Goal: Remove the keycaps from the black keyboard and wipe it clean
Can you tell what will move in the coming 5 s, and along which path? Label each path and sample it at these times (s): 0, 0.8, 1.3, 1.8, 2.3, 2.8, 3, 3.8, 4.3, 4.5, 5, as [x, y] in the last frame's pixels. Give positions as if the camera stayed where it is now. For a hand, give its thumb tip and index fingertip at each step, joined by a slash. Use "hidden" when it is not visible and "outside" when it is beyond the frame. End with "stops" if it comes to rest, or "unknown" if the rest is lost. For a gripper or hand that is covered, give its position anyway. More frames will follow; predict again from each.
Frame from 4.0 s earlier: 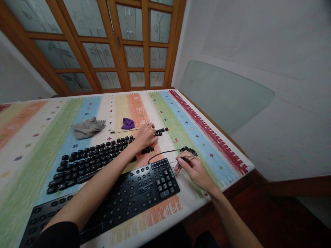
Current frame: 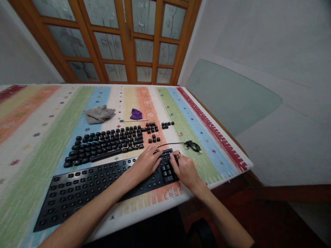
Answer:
black-handled wire keycap puller: [175, 158] [184, 151] [186, 148] [188, 147] [191, 147] [196, 151] [196, 151] [196, 152] [179, 162] [176, 162] [171, 164]
black keycap: hidden [175, 161] [170, 156] [170, 150] [169, 131] [170, 129] [170, 129] stops
left hand: [161, 159]/[165, 156] [161, 159]/[165, 156] [171, 158]/[169, 147] [172, 154]/[171, 150] [169, 134]/[168, 132] [170, 127]/[170, 127] [169, 127]/[170, 127] [162, 128]/[162, 129] [156, 171]/[159, 168] [156, 175]/[160, 171] [156, 177]/[160, 171]
right hand: [171, 156]/[169, 160] [178, 148]/[178, 154] [179, 145]/[177, 151] [182, 144]/[179, 148] [185, 142]/[182, 147] [190, 147]/[188, 151] [190, 147]/[188, 152] [191, 149]/[189, 151] [173, 166]/[171, 164] [169, 167]/[167, 165] [166, 168]/[164, 169]

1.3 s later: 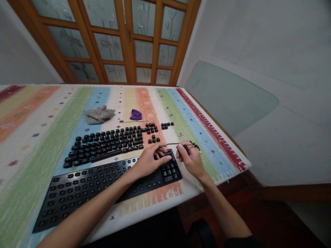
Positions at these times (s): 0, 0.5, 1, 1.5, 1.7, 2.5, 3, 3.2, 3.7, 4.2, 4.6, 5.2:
black-handled wire keycap puller: [185, 148] [188, 147] [190, 147] [195, 151] [195, 151] [196, 152] [179, 162] [175, 162] [171, 164] [173, 165] [166, 169] [171, 162]
black keycap: [170, 156] [170, 151] [169, 132] [169, 130] [169, 129] stops
left hand: [170, 158]/[168, 147] [171, 154]/[171, 150] [169, 134]/[168, 133] [169, 127]/[170, 127] [168, 128]/[169, 127] [162, 128]/[162, 130] [155, 171]/[159, 168] [155, 175]/[159, 171] stops
right hand: [179, 145]/[177, 151] [181, 144]/[179, 148] [184, 142]/[182, 147] [190, 147]/[187, 151] [190, 147]/[187, 152] [190, 149]/[188, 151] [173, 166]/[171, 164] [169, 167]/[167, 165] [165, 168]/[164, 169] [168, 168]/[167, 167] [161, 173]/[159, 170] [166, 165]/[167, 170]

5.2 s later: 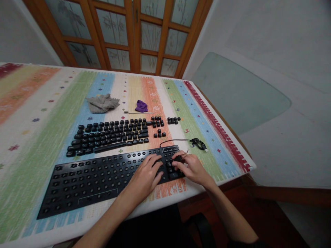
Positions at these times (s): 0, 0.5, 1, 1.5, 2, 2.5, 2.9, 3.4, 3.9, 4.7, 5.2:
black-handled wire keycap puller: [178, 159] [186, 155] [187, 157] [190, 157] [192, 157] [188, 157] [187, 152] [195, 155] [194, 157] [186, 160] [182, 159]
black keycap: [170, 165] [173, 163] [172, 160] [175, 158] [175, 159] [176, 159] [174, 145] [170, 124] stops
left hand: [160, 172]/[165, 166] [160, 172]/[164, 167] [172, 166]/[169, 153] [175, 163]/[173, 157] [177, 166]/[173, 155] [175, 162]/[174, 157] [172, 147]/[174, 144] [170, 126]/[170, 127] [170, 125]/[170, 127] [164, 167]/[167, 164] [163, 170]/[167, 165]
right hand: [172, 162]/[173, 166] [180, 157]/[180, 161] [182, 161]/[178, 159] [186, 161]/[182, 155] [189, 162]/[183, 155] [184, 160]/[179, 155] [183, 154]/[179, 152] [190, 157]/[186, 156] [189, 159]/[186, 157] [180, 162]/[179, 162] [177, 162]/[175, 161]

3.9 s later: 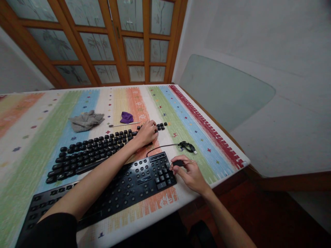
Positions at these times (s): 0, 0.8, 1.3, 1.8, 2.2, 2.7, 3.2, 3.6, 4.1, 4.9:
black-handled wire keycap puller: [178, 163] [171, 167] [167, 167] [166, 171] [165, 170] [171, 166] [171, 165] [172, 164] [173, 166] [174, 161]
black keycap: hidden hidden hidden hidden hidden [162, 175] [157, 172] [157, 171] [159, 175] [161, 168]
left hand: [156, 133]/[157, 134] [151, 179]/[154, 174] [151, 181]/[154, 176] [150, 182]/[154, 177] [150, 182]/[154, 177] [151, 182]/[154, 178] [157, 179]/[155, 167] [159, 177]/[157, 167] [164, 183]/[160, 174] [157, 173]/[162, 167]
right hand: [173, 167]/[171, 165] [166, 171]/[165, 170] [163, 171]/[161, 171] [160, 172]/[159, 173] [161, 169]/[159, 172] [165, 165]/[166, 167] [161, 166]/[165, 165] [160, 168]/[164, 165] [161, 169]/[164, 168] [163, 162]/[167, 162]

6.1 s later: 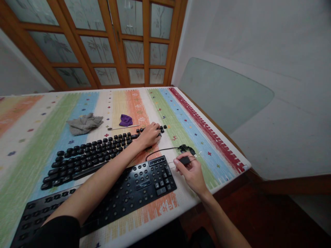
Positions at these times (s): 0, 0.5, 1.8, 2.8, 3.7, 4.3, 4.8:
black-handled wire keycap puller: [184, 161] [182, 162] [187, 168] [185, 170] stops
right hand: [175, 160]/[178, 161] [173, 162]/[176, 163] [179, 166]/[178, 169] [177, 168]/[176, 171] stops

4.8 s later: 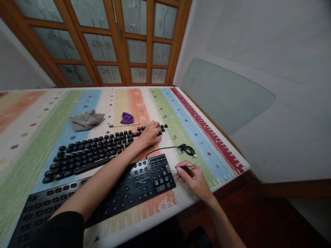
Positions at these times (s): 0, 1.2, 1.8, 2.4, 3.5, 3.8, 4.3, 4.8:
black-handled wire keycap puller: [185, 169] [172, 171] [175, 167] [181, 163] [178, 164] [177, 164] [178, 164] [176, 161]
left hand: [160, 135]/[161, 135] [154, 193]/[156, 176] [154, 193]/[156, 177] [155, 193]/[156, 176] [164, 177]/[165, 172] [166, 177]/[161, 163] [167, 184]/[168, 177] [162, 174]/[163, 168]
right hand: [178, 168]/[176, 171] [165, 170]/[163, 173] [168, 165]/[175, 180] [172, 161]/[178, 176] [169, 161]/[171, 176] [169, 163]/[172, 178] [170, 164]/[174, 179] [168, 160]/[169, 171]

